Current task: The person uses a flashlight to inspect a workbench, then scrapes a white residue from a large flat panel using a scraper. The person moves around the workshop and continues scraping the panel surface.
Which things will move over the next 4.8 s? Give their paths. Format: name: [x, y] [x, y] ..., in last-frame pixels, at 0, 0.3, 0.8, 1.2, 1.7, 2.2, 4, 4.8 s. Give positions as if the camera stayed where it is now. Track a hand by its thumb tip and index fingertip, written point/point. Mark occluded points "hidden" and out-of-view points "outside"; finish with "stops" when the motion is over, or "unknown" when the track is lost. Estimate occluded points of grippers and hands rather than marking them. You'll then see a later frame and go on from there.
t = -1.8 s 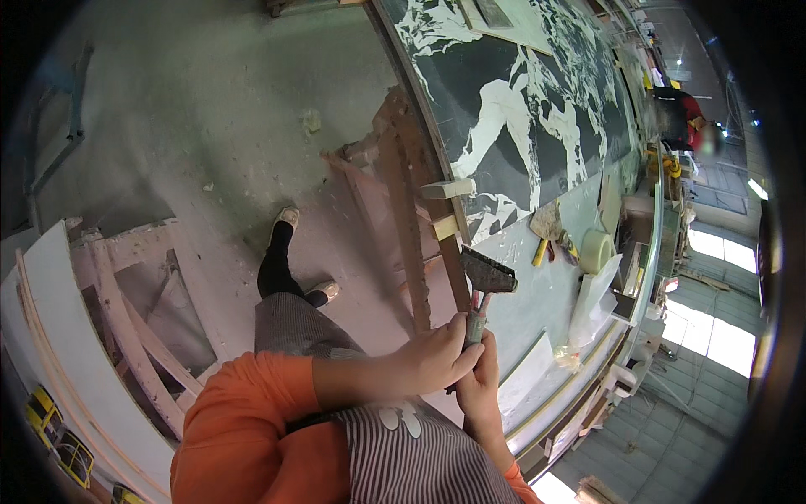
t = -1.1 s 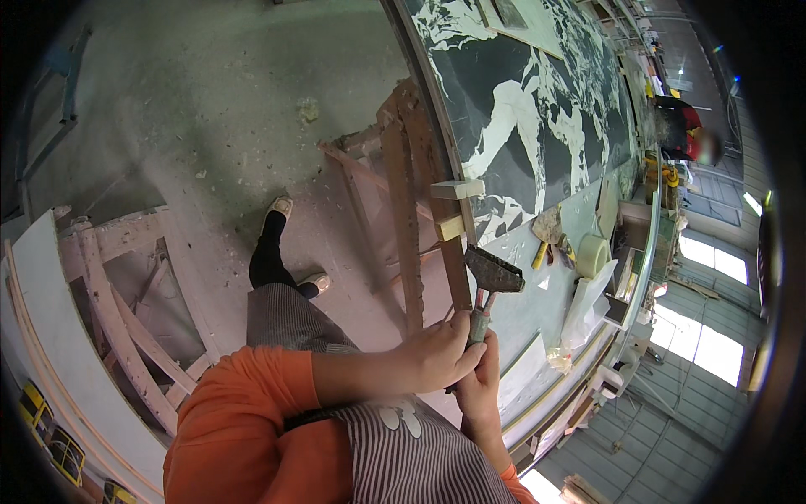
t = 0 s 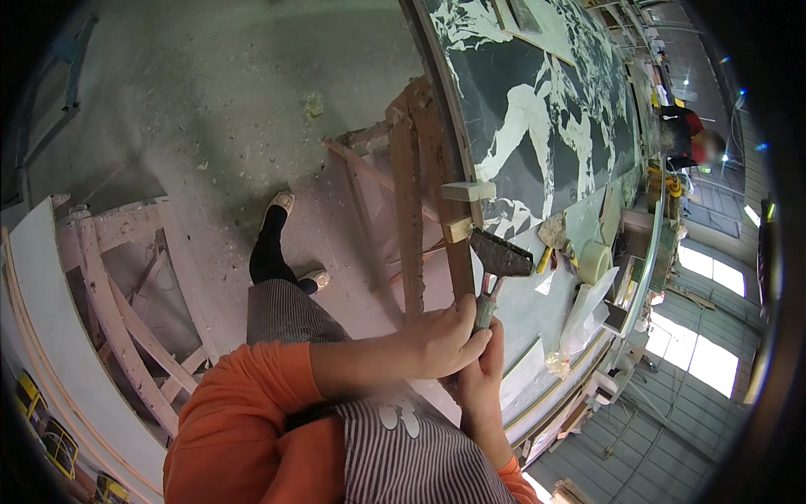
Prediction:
wide scraper with gray-green handle: [486, 300] [487, 299] [487, 278] [486, 274] [490, 301] [486, 272] [476, 336] [537, 245]
left hand: [482, 333]/[467, 313] [483, 333]/[469, 311] [483, 313]/[469, 289] [485, 310]/[466, 289] [484, 333]/[466, 314] [484, 309]/[464, 290] [468, 367]/[467, 338] [368, 303]/[373, 286]
right hand: [462, 335]/[469, 321] [463, 335]/[471, 319] [463, 315]/[471, 298] [462, 310]/[471, 295] [464, 336]/[471, 319] [461, 311]/[470, 295] [459, 368]/[470, 345] [544, 272]/[547, 247]

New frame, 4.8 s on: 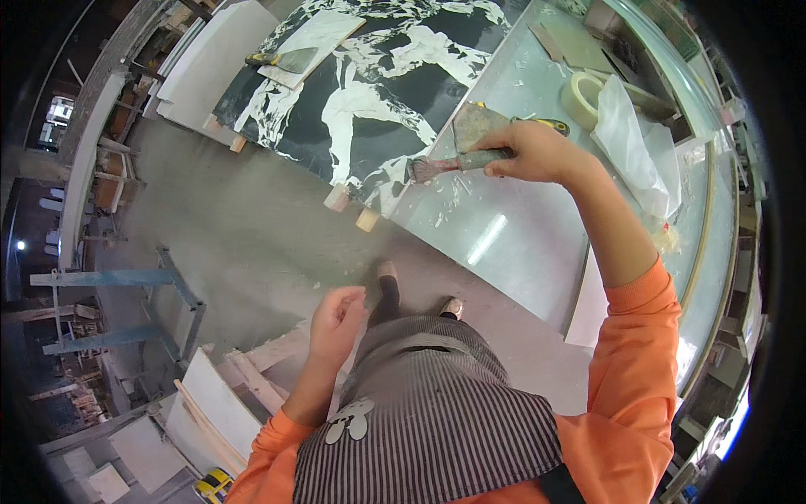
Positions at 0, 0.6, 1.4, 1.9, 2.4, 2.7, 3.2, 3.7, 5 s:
wide scraper with gray-green handle: [463, 161] [444, 178] [423, 209] [439, 253] [461, 326] [487, 348] [434, 347] [375, 276] [388, 265]
left hand: [357, 306]/[359, 293] [338, 313]/[340, 302] [322, 319]/[324, 308] [324, 313]/[326, 304] [345, 306]/[349, 298] [342, 259]/[349, 250] [354, 133]/[368, 115] [362, 128]/[388, 106] [360, 130]/[387, 107]
right hand: [496, 173]/[483, 150] [479, 186]/[469, 167] [464, 212]/[459, 197] [472, 261]/[467, 240] [465, 349]/[458, 358] [483, 370]/[470, 371] [415, 368]/[434, 344] [365, 325]/[395, 289] [382, 304]/[406, 268]

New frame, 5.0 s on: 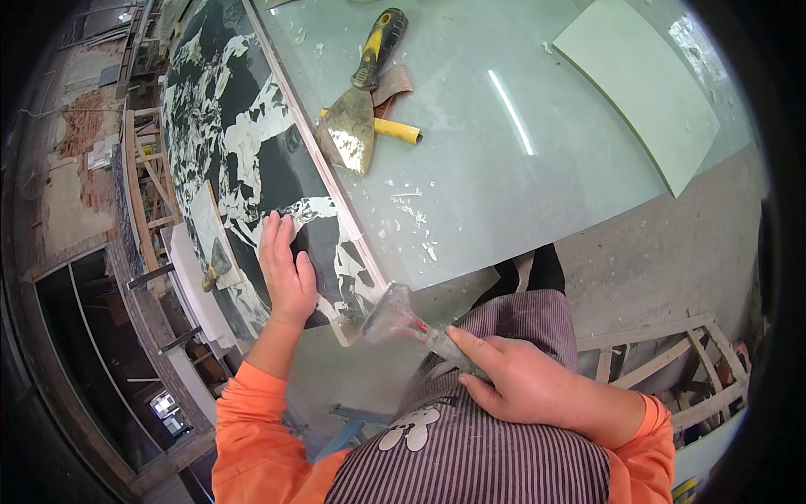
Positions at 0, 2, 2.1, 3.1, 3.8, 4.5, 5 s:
wide scraper with gray-green handle: [435, 339] [403, 278] [399, 270] [402, 271] [397, 257] [336, 144] [356, 183]
left hand: [301, 255]/[288, 220] [306, 259]/[290, 221] [306, 258]/[289, 220] [304, 259]/[289, 222] [307, 260]/[291, 221] [305, 213]/[281, 171] [304, 217]/[282, 173]
right hand: [464, 376]/[454, 321] [437, 312]/[425, 259] [432, 305]/[422, 252] [449, 320]/[432, 263] [451, 308]/[432, 255] [375, 180]/[366, 144] [403, 218]/[383, 174]

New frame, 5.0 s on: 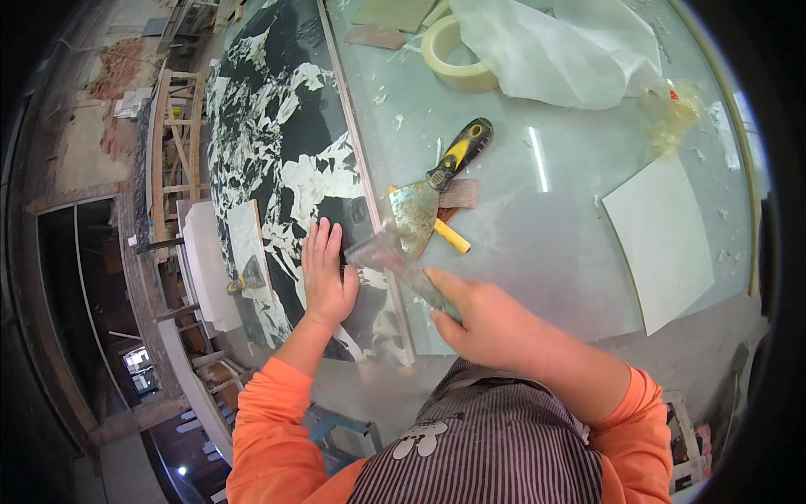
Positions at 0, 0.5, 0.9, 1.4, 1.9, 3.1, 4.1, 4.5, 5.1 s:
wide scraper with gray-green handle: [412, 273] [390, 198] [397, 223] [379, 148] [385, 161] [360, 90] [354, 75] [337, 34] [374, 95]
right hand: [443, 314]/[434, 270] [417, 235]/[414, 205] [424, 262]/[423, 221] [398, 177]/[401, 159] [410, 189]/[406, 170] [377, 109]/[380, 101] [367, 91]/[368, 79] [343, 52]/[354, 56] [409, 142]/[415, 120]

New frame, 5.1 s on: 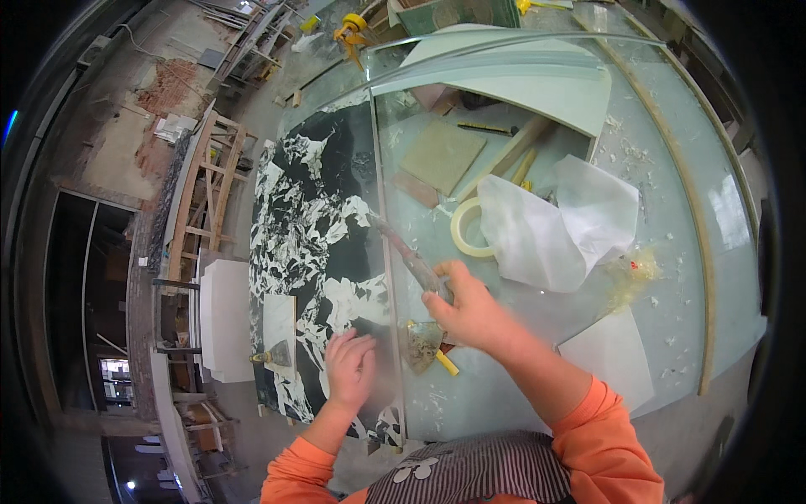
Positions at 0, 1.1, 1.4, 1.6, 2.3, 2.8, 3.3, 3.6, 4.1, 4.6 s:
wide scraper with gray-green handle: [412, 260] [351, 309] [378, 263] [374, 253] [379, 240] [378, 221] [377, 196] [376, 181] [375, 160] [377, 170]
left hand: [373, 352]/[375, 341] [359, 329]/[364, 324] [377, 277]/[380, 273] [376, 264]/[376, 262] [382, 249]/[386, 250] [381, 228]/[384, 231] [378, 202]/[381, 207] [379, 187]/[379, 191] [379, 163]/[383, 168] [377, 183]/[373, 182]
right hand: [430, 303]/[436, 281] [558, 393]/[553, 379] [668, 331]/[665, 320] [670, 337]/[667, 328] [664, 345]/[662, 336] [663, 346]/[661, 337] [662, 348]/[660, 339] [660, 343]/[656, 341] [658, 337]/[653, 339] [655, 340]/[652, 333]

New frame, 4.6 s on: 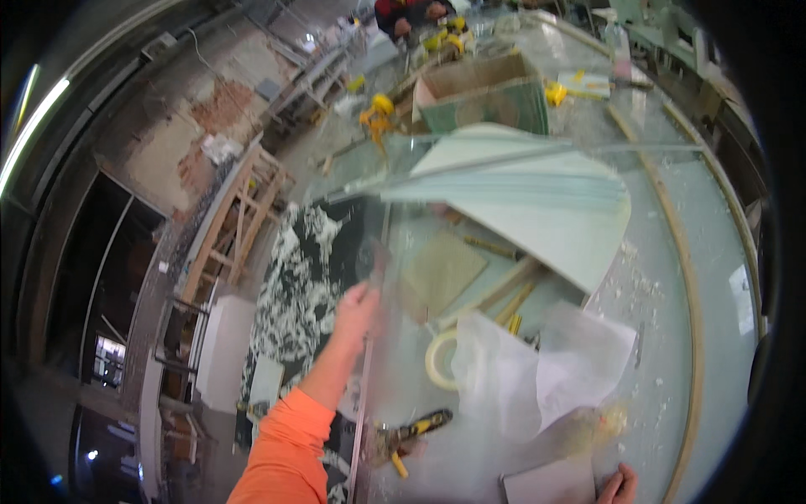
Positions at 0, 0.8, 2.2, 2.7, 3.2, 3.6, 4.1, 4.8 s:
wide scraper with gray-green handle: [377, 273] [353, 357] [367, 332] [376, 298] [373, 301] [368, 313] [368, 305] [373, 285]
left hand: [373, 288]/[372, 283] [347, 375]/[349, 364] [367, 345]/[369, 338] [379, 307]/[380, 309] [375, 311]/[376, 308] [370, 325]/[371, 323] [371, 319]/[373, 318] [375, 296]/[378, 297]

